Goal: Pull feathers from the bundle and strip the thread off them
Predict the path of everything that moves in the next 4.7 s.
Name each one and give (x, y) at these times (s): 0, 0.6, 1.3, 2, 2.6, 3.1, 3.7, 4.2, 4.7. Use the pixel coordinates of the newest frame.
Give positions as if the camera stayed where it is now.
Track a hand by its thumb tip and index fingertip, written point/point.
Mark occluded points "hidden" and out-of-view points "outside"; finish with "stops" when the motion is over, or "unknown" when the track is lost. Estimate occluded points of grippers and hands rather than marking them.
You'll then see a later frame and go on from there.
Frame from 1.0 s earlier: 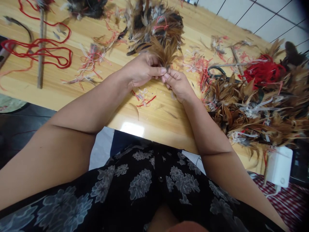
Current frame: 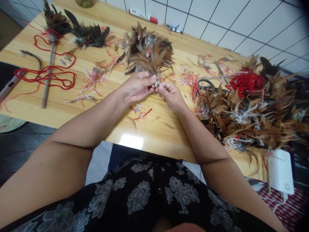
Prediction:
brown feather bunch: (154, 65) (162, 75) (167, 73) (167, 69) (169, 64) (172, 63) (175, 65) (180, 65) (191, 55)
white binding strip: hidden hidden hidden hidden (159, 70) (156, 71) (100, 34) hidden hidden
left hand: (163, 75)/(154, 81) (169, 87)/(158, 88) (109, 53)/(103, 48) unknown
right hand: (150, 80)/(157, 91) (153, 88)/(162, 95) (156, 88)/(170, 89) (158, 86)/(166, 88) (156, 80)/(164, 88) (163, 78)/(167, 82) (166, 71)/(170, 82) (168, 76)/(178, 84) (173, 69)/(185, 80)

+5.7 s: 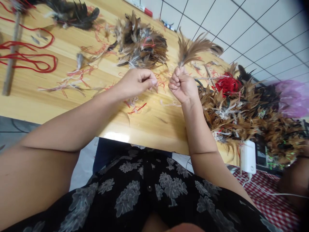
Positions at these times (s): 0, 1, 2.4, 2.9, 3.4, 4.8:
brown feather bunch: (187, 52) (162, 64) (159, 64) (152, 79) (163, 64) (158, 74)
left hand: (156, 83)/(154, 88) (146, 75)/(145, 80) (156, 87)/(156, 91) (152, 85)/(149, 88) (152, 78)/(149, 81) (156, 84)/(152, 80)
right hand: (167, 69)/(177, 75) (155, 77)/(163, 85) unknown

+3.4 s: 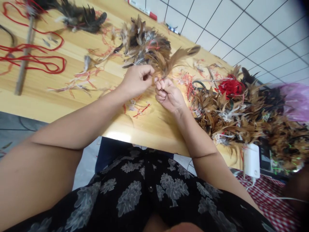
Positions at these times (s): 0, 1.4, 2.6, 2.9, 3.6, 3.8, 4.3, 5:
brown feather bunch: (167, 66) (162, 76) (162, 77) (162, 77) (164, 77) (164, 76) (164, 75) (166, 72)
left hand: (155, 79)/(152, 83) (159, 85)/(156, 82) (154, 88)/(159, 85) (154, 88)/(157, 85) (162, 82)/(155, 80) (160, 80)/(153, 77) (162, 83)/(157, 82) (162, 81)/(159, 76)
right hand: (154, 81)/(165, 87) (152, 82)/(157, 88) (152, 88)/(159, 90) (151, 88)/(159, 91) (150, 84)/(157, 88) (152, 85)/(156, 88) (153, 84)/(159, 88) (154, 84)/(158, 86)

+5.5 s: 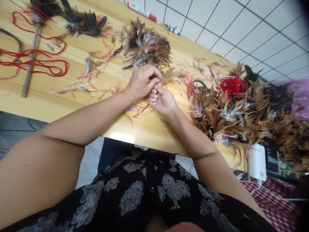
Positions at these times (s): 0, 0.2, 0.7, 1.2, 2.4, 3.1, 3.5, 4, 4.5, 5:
brown feather bunch: (167, 77) (168, 76) (168, 78) (159, 75) (159, 78) (159, 78) stops
left hand: (156, 80)/(158, 81) (158, 80)/(157, 82) (157, 82)/(157, 83) (157, 79)/(152, 80) (158, 87)/(153, 86) (154, 89)/(151, 87) (154, 88)/(151, 87) (152, 89)/(151, 89) (149, 87)/(149, 88) (154, 87)/(150, 88)
right hand: (153, 84)/(157, 88) (153, 84)/(157, 88) (153, 83)/(156, 89) (153, 74)/(162, 79) (154, 87)/(156, 89) (159, 88)/(160, 91) (161, 90)/(158, 92) stops

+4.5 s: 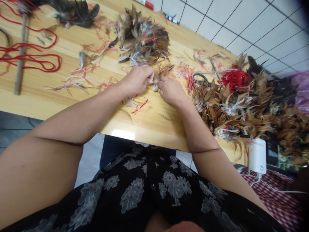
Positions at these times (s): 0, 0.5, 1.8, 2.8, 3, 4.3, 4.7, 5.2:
brown feather bunch: (160, 74) (159, 74) (161, 66) (214, 54) (278, 101) hidden hidden hidden
left hand: (148, 82)/(148, 82) (153, 81)/(148, 82) (150, 78)/(148, 79) (150, 79)/(151, 78) (149, 81)/(151, 80) (145, 77)/(149, 76) (144, 58)/(137, 56) (134, 58)/(130, 55)
right hand: (160, 86)/(157, 89) (159, 86)/(156, 89) (157, 75)/(158, 80) (208, 62)/(203, 91) (244, 115)/(249, 117) (229, 118)/(223, 118) (160, 51)/(162, 56) (168, 63)/(165, 58)

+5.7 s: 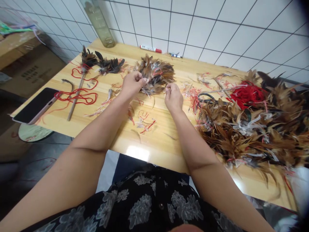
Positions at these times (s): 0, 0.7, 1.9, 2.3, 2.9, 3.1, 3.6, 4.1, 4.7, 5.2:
small grey-brown feather tuft: hidden (158, 83) (171, 76) (166, 79) (159, 83) (157, 83) (156, 83) (170, 78) (167, 81) (161, 84)
left hand: (146, 82)/(141, 82) (163, 89)/(155, 89) (158, 97)/(159, 98) (160, 85)/(153, 86) (163, 92)/(156, 91) (163, 91)/(156, 91) (163, 92)/(153, 92) (153, 88)/(151, 87) (157, 88)/(151, 88) (163, 89)/(154, 89)
right hand: (165, 89)/(164, 89) (154, 90)/(157, 96) (165, 82)/(169, 91) (160, 85)/(162, 94) (155, 89)/(159, 96) (152, 91)/(159, 98) (149, 91)/(157, 95) (165, 80)/(166, 89) (162, 83)/(164, 91) (156, 86)/(161, 93)

